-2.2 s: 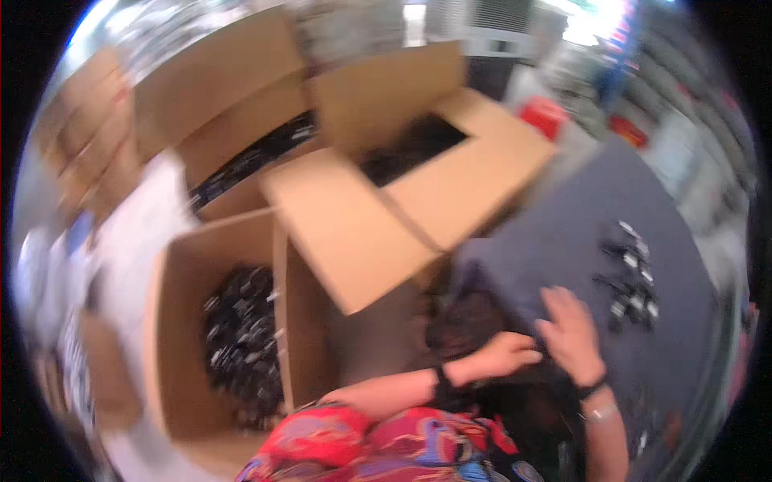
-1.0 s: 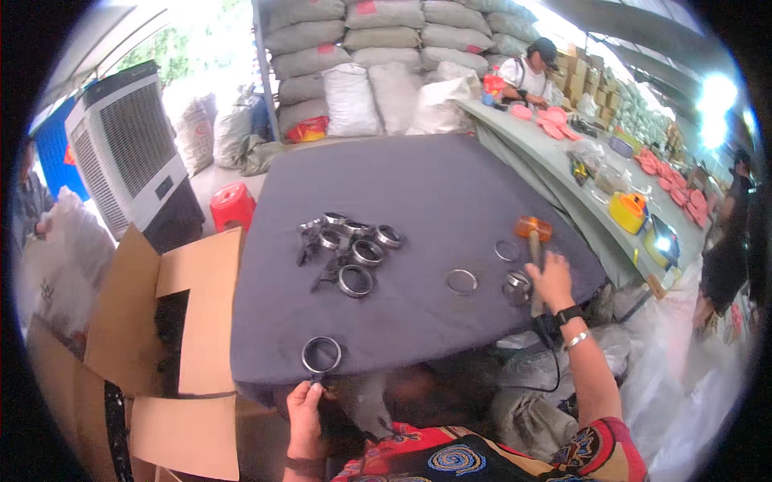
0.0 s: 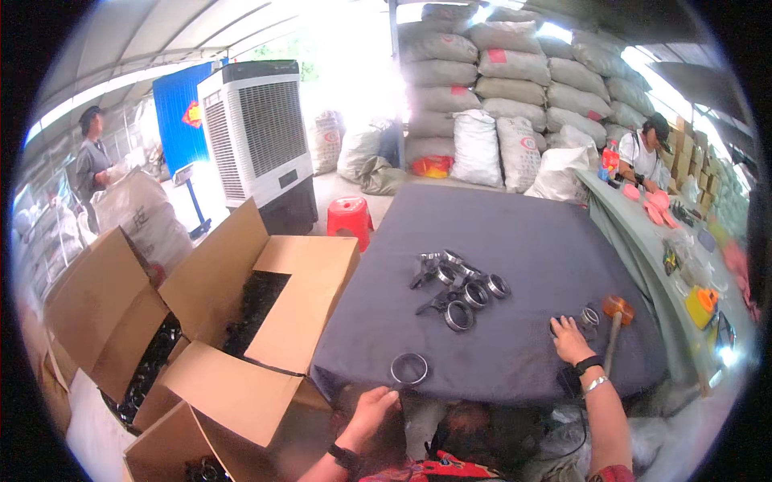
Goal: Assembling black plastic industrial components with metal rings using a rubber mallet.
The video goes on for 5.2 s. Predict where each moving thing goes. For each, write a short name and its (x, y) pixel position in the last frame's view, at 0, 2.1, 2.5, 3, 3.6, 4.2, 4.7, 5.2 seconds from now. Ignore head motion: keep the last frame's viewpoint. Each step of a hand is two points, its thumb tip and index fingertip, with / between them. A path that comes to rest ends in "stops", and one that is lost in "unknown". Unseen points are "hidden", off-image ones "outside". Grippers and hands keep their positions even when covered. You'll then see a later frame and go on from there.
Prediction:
rubber mallet with orange head: (615, 328) (380, 295) (401, 313) (356, 372) (358, 324) (417, 327) (510, 327) (503, 338)
black plastic component with metal ring: (409, 370) (353, 360) (353, 360) (348, 361) (360, 358) (279, 357) hidden hidden
left hand: (395, 395)/(399, 402) (347, 384)/(352, 393) (348, 386)/(352, 396) (351, 386)/(356, 395) (356, 383)/(360, 393) (290, 380)/(300, 386) (265, 363)/(264, 355) (442, 322)/(433, 315)
right hand: (557, 340)/(555, 318) (401, 335)/(404, 287) (415, 345)/(421, 300) (395, 398)/(369, 365) (383, 341)/(368, 309) (440, 343)/(443, 306) (500, 348)/(506, 340) (490, 361)/(495, 347)

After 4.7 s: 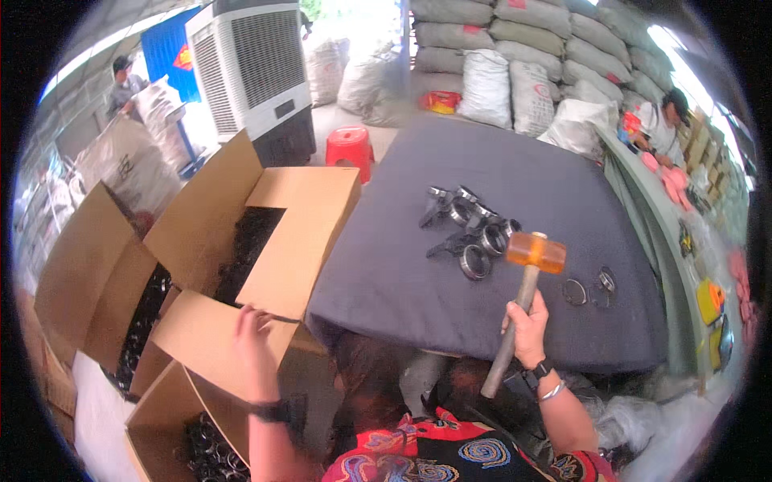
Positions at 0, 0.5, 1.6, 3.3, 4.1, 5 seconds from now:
rubber mallet with orange head: (528, 283) (516, 295) (390, 280) (522, 262) (538, 296) (515, 280)
black plastic component with metal ring: (474, 261) (468, 270) (359, 310) (168, 423) hidden hidden
black plastic component with metal ring: (492, 240) (492, 240) (492, 240) (492, 240) (498, 242) (430, 295)
left hand: (252, 314)/(251, 303) (449, 266)/(439, 257) (351, 333)/(356, 343) (173, 397)/(178, 391) (465, 238)/(460, 229) (378, 301)/(376, 315)
right hand: (513, 303)/(520, 295) (501, 316)/(506, 301) (399, 295)/(393, 250) (517, 290)/(525, 256) (517, 319)/(536, 290) (495, 305)/(520, 277)

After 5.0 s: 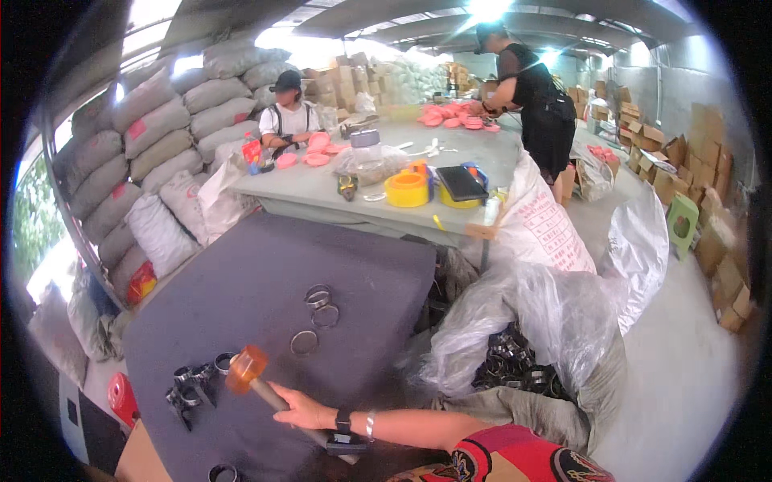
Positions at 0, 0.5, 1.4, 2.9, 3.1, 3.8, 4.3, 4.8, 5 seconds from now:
rubber mallet with orange head: (264, 387) (265, 390) (188, 474) outside (212, 470) (283, 364) stops
black plastic component with metal ring: (223, 475) outside outside outside outside hidden hidden hidden hidden
black plastic component with metal ring: (226, 364) (226, 364) (226, 364) (226, 364) (226, 364) (226, 364) (226, 364) (254, 372) (254, 402)
right hand: (275, 417)/(266, 379) (278, 417)/(266, 380) outside/(187, 476) outside/(200, 476) outside/(210, 469) (292, 391)/(278, 358) (300, 400)/(287, 364) stops

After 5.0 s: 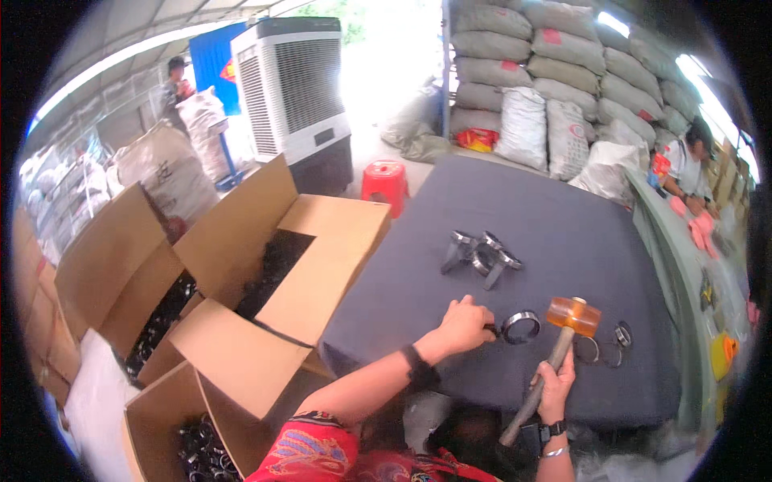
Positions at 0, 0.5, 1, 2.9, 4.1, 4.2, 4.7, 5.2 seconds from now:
rubber mallet with orange head: (563, 342) (531, 333) (401, 318) (568, 342) (565, 335) (568, 338) (562, 338) (434, 306)
black plastic component with metal ring: (520, 328) (376, 345) (384, 340) hidden hidden hidden hidden hidden
black plastic component with metal ring: hidden hidden hidden hidden hidden (511, 271) (386, 319) (380, 341)
left hand: (489, 339)/(484, 329) (364, 367)/(369, 377) (370, 366)/(374, 375) (171, 406)/(178, 405) (514, 284)/(505, 276) (516, 274)/(507, 267) (372, 336)/(368, 341) (364, 366)/(369, 376)
right hand: (545, 367)/(567, 337) (514, 364)/(538, 323) (415, 348)/(415, 298) (551, 363)/(572, 334) (546, 365)/(566, 335) (550, 364)/(570, 335) (546, 362)/(566, 331) (448, 351)/(449, 294)

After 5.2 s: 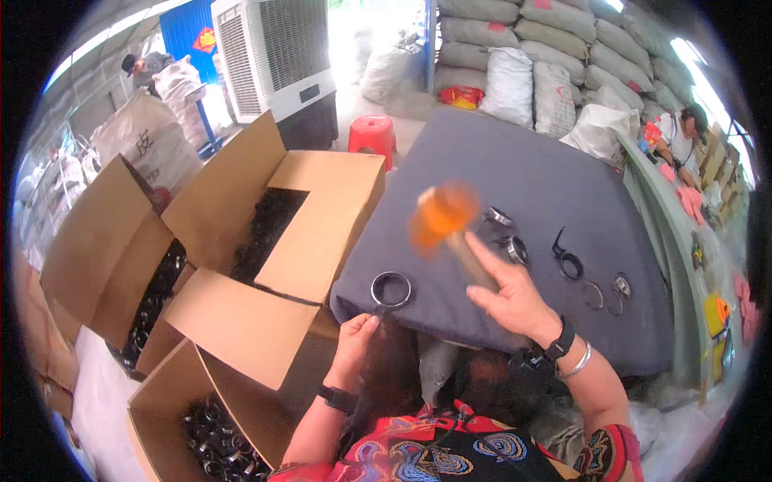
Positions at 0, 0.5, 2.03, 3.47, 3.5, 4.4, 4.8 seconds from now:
rubber mallet with orange head: (458, 245) (458, 240) (501, 221) (578, 291) stops
black plastic component with metal ring: (390, 290) (389, 292) (251, 306) hidden hidden hidden hidden
left hand: (375, 319)/(381, 329) (378, 323)/(383, 334) (252, 334)/(267, 333) (521, 320)/(564, 319) (523, 304)/(567, 300) (522, 187)/(592, 88) unknown
right hand: (476, 291)/(474, 231) (460, 283)/(470, 226) (498, 266)/(502, 225) (563, 315)/(581, 291) (564, 314)/(583, 290) (559, 324)/(577, 299) (558, 322)/(568, 298)

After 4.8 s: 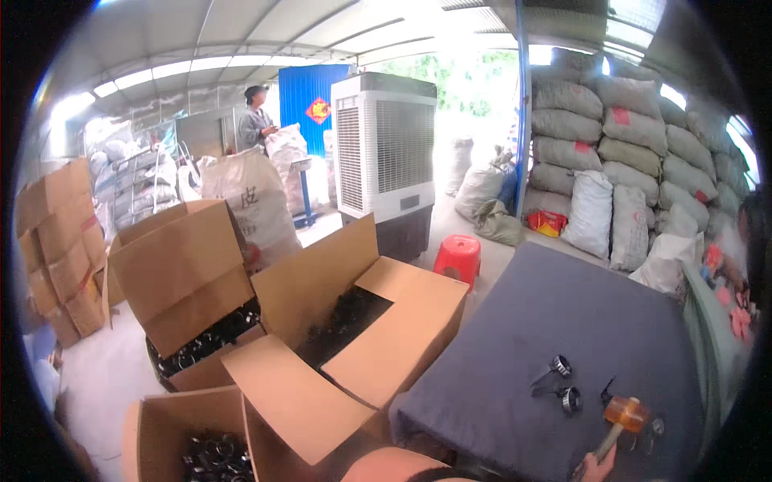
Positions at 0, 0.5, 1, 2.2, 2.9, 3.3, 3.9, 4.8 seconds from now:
rubber mallet with orange head: (614, 433) (615, 431) hidden (615, 429) (612, 429) (615, 430) (548, 403) (494, 412)
black plastic component with metal ring: (571, 400) (571, 400) (571, 400) (571, 400) (585, 411) (515, 447) (442, 421) (449, 414)
left hand: (565, 401)/(616, 357) (560, 367)/(611, 290) (513, 406)/(548, 328) (553, 358)/(554, 347) (552, 402)/(542, 396) (523, 403)/(510, 415) (422, 430)/(424, 439) (428, 430)/(429, 440)
right hand: (587, 459)/(604, 438) (586, 455)/(610, 435) (590, 450)/(609, 433) (590, 451)/(612, 430) (587, 451)/(609, 430) (592, 450)/(609, 431) (537, 436)/(553, 399) (495, 436)/(515, 398)

